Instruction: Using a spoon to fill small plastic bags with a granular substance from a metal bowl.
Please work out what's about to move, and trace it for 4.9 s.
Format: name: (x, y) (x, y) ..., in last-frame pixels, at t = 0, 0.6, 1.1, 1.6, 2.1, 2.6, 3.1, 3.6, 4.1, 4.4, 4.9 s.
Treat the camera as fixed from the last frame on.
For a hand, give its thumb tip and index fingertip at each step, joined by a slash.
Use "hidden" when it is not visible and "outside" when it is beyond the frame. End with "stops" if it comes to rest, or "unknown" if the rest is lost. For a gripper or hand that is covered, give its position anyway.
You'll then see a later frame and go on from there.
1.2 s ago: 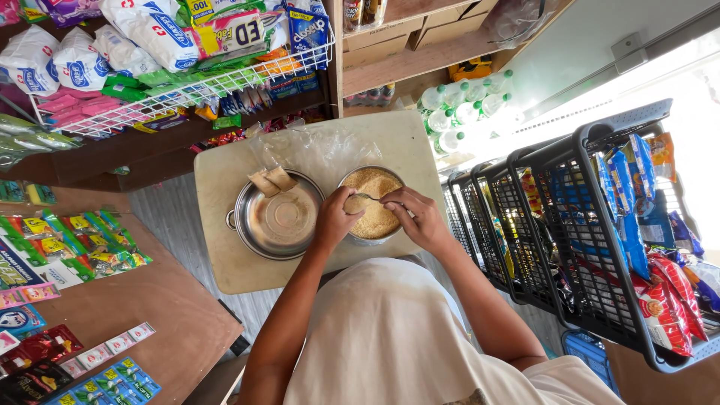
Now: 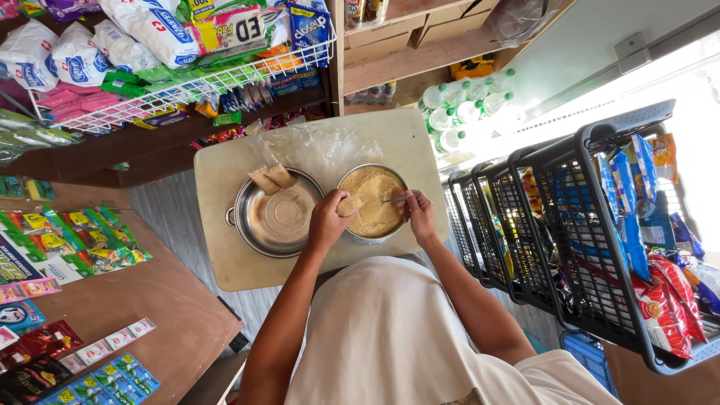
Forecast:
metal spoon: (395, 200) (395, 189) (372, 199) (386, 195) (385, 205) hidden hidden hidden hidden hidden hidden
small clear plastic bag of brown granules: (349, 206) (354, 205) (355, 204) (352, 203) (353, 204) (361, 201) (364, 192) (374, 195) stops
left hand: (356, 210)/(346, 197) (362, 211)/(353, 196) (367, 208)/(357, 193) (363, 207)/(352, 193) (362, 206)/(351, 192) (371, 207)/(359, 190) (381, 206)/(365, 187) (372, 193)/(370, 187) (374, 187)/(371, 178) (370, 192)/(361, 168) (375, 226)/(373, 198)
right hand: (408, 191)/(400, 196) (429, 172)/(418, 177) (385, 199)/(382, 195) (404, 201)/(400, 198) (390, 201)/(388, 198) (374, 214)/(376, 195) (383, 204)/(379, 199) (394, 198)/(391, 193) (370, 217)/(368, 200) (372, 210)/(365, 204) (384, 194)/(373, 181)

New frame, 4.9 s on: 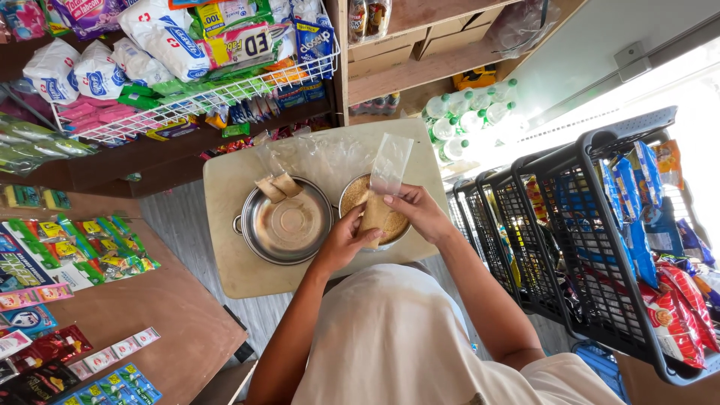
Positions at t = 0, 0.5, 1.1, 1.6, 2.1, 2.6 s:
small clear plastic bag of brown granules: (381, 198) (379, 203) (381, 205) (369, 234) (363, 208) (361, 201)
left hand: (378, 231)/(376, 204) (378, 236)/(378, 225) (378, 235)/(382, 222) (363, 222)/(377, 214) (344, 206)/(368, 200) (327, 204)/(364, 192)
right hand: (386, 199)/(376, 187) (378, 203)/(362, 201) (378, 204)/(368, 188) (384, 232)/(359, 213) (375, 237)/(359, 213) (366, 238)/(358, 212)

